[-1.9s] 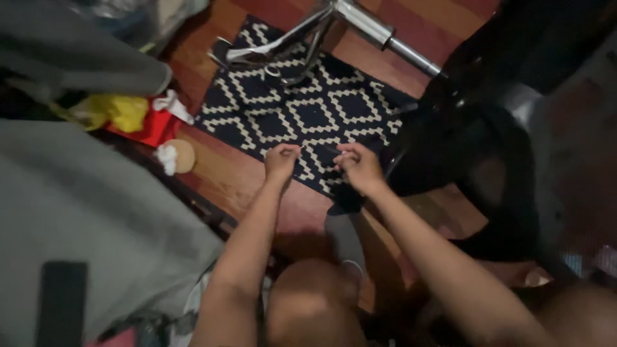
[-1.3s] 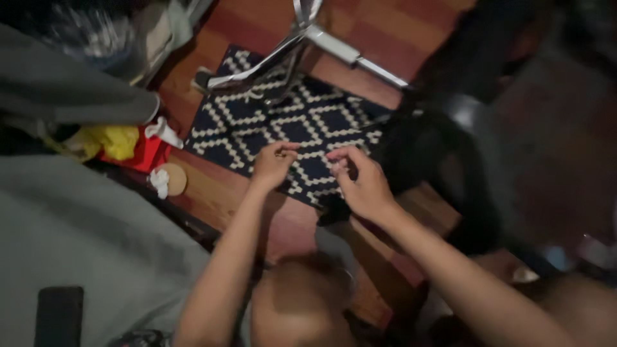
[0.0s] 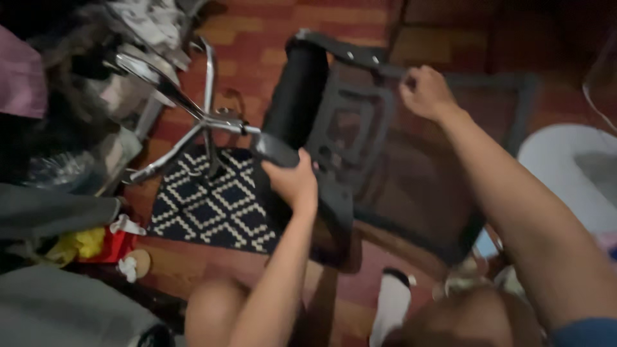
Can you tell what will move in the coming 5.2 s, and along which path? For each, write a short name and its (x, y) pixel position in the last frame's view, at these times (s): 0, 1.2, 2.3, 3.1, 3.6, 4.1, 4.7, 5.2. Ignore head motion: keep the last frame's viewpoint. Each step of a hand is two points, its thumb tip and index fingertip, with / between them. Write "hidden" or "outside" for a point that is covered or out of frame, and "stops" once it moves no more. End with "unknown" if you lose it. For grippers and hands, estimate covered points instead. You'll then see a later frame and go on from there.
black mesh office chair: (333, 130) (329, 129) (317, 138) (302, 150) (289, 154) (291, 145) (281, 151) (291, 155)
left hand: (302, 145)/(282, 154) (268, 111)/(255, 93) (393, 197)/(367, 152) (345, 248)/(342, 206) (308, 249)/(315, 215) (274, 235)/(295, 208) (305, 229)/(286, 190) (305, 227)/(289, 190)
right hand: (403, 90)/(408, 82) (393, 122)/(415, 111) (378, 136)/(396, 134) (355, 165)/(374, 171) (332, 181)/(353, 189) (323, 183)/(346, 193) (297, 197)/(323, 211) (420, 130)/(435, 120)

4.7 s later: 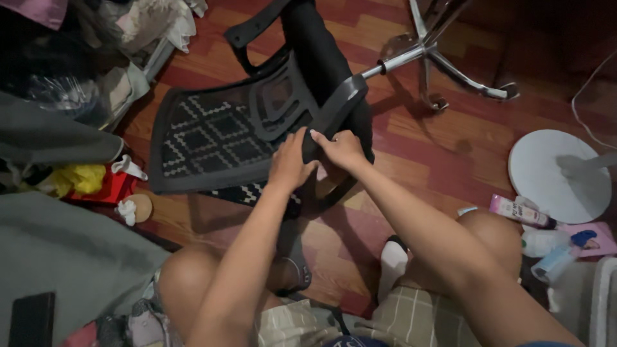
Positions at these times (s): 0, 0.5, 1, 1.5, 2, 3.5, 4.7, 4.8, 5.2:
black mesh office chair: (301, 92) (310, 94) (306, 92) (301, 96) (321, 106) (355, 109) (355, 118) stops
left hand: (318, 165)/(304, 125) (318, 163)/(307, 126) (363, 113)/(348, 62) (360, 100)/(336, 86) (382, 119)/(363, 102) (336, 182)/(319, 162) stops
right hand: (313, 135)/(334, 154) (430, 88)/(445, 81) (461, 95)/(475, 73) (467, 104)/(484, 103) (488, 132)/(495, 124) (342, 130)/(333, 123) (340, 155)/(336, 154) (338, 153)/(335, 151) (337, 158)/(329, 158)

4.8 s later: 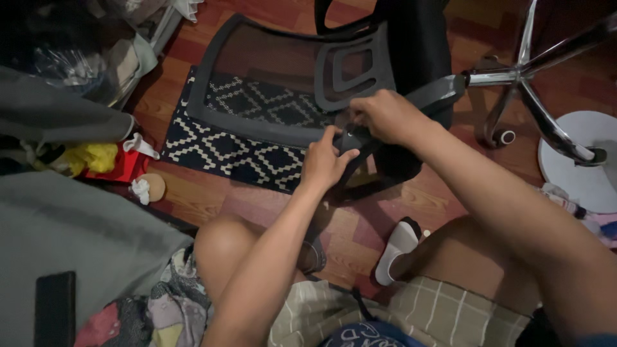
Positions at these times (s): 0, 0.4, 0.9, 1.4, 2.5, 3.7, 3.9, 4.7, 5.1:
small hex key: (348, 125) (341, 122) hidden hidden hidden (344, 111) (337, 118) (350, 116) (350, 113)
left hand: (357, 152)/(339, 133) (357, 153)/(337, 130) (355, 153)/(335, 129) (353, 151)/(338, 132) (355, 152)/(337, 128) (351, 147)/(337, 128) (339, 129)/(335, 112) (336, 107)/(333, 108) (331, 108)/(334, 101)
right hand: (360, 118)/(356, 116) (357, 124)/(348, 124) (358, 125)/(346, 122) (361, 127)/(359, 126) (342, 124)/(364, 119) (345, 116)/(352, 111) (353, 127)/(341, 129) (365, 113)/(356, 109) (360, 116)/(356, 111)

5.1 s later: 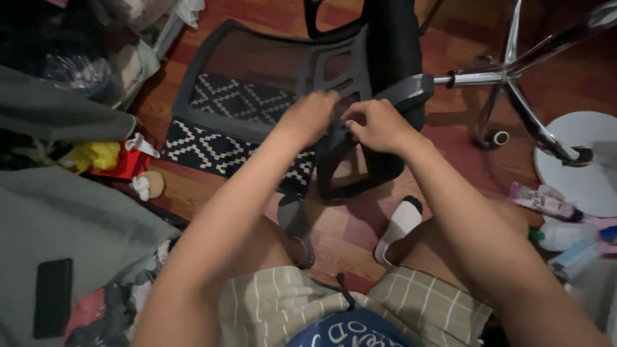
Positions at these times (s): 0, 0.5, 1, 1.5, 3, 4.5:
small hex key: (340, 120) (341, 120) (336, 120) (335, 121) (334, 117) (320, 129)
left hand: (323, 116)/(326, 110) (324, 116)/(330, 103) (314, 127)/(328, 116) (325, 124)/(315, 127) (324, 115)/(316, 117) (312, 131)/(315, 126)
right hand: (349, 124)/(345, 119) (349, 123)/(343, 120) (349, 124)/(344, 119) (348, 124)/(343, 121) (344, 121)/(335, 115) (326, 131)/(329, 127)

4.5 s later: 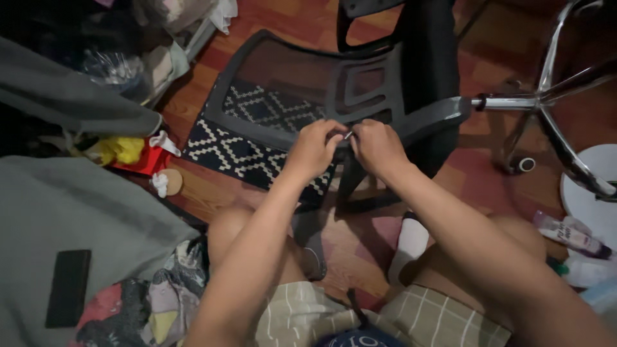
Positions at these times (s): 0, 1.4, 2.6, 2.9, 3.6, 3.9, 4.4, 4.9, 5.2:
small hex key: (347, 135) (354, 130) (357, 128) (351, 128) (356, 125) (351, 126) (346, 132) stops
left hand: (340, 136)/(343, 131) (349, 124)/(340, 126) (355, 127)/(345, 140) (339, 144)/(346, 136) (343, 125)/(335, 126) (339, 140)/(334, 131) (334, 138)/(335, 129) (352, 128)/(341, 140) (345, 145)/(345, 132)
right hand: (351, 138)/(354, 134) (370, 129)/(366, 122) (369, 131)/(360, 127) (369, 131)/(361, 128) (369, 128)/(359, 121) (367, 128)/(359, 121) (365, 129)/(358, 125) (361, 139)/(356, 129) (354, 142)/(351, 137)

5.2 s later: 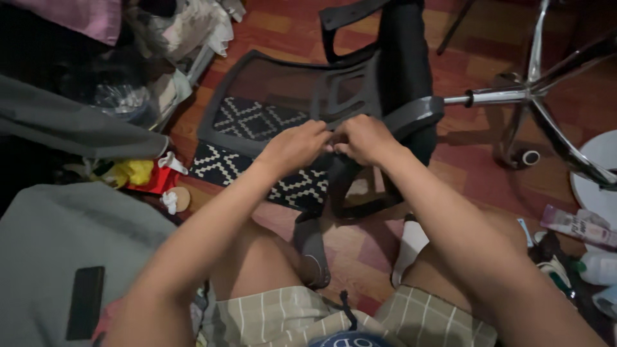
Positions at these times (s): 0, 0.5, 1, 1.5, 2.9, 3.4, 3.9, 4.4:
small hex key: (331, 141) (335, 134) (340, 128) (333, 133) (327, 140) (334, 133) stops
left hand: (327, 152)/(327, 139) (313, 150)/(326, 144) (336, 142)/(326, 146) (322, 148)/(329, 133) (318, 146)/(319, 139) (325, 144)/(327, 143) (341, 146)/(338, 137) (331, 150)/(330, 144)
right hand: (336, 149)/(334, 143) (340, 148)/(337, 149) (349, 127)/(343, 119) (349, 133)/(343, 126) (347, 139)/(341, 135) (347, 131)/(343, 126) (337, 131)/(340, 128) (340, 133)/(341, 126)

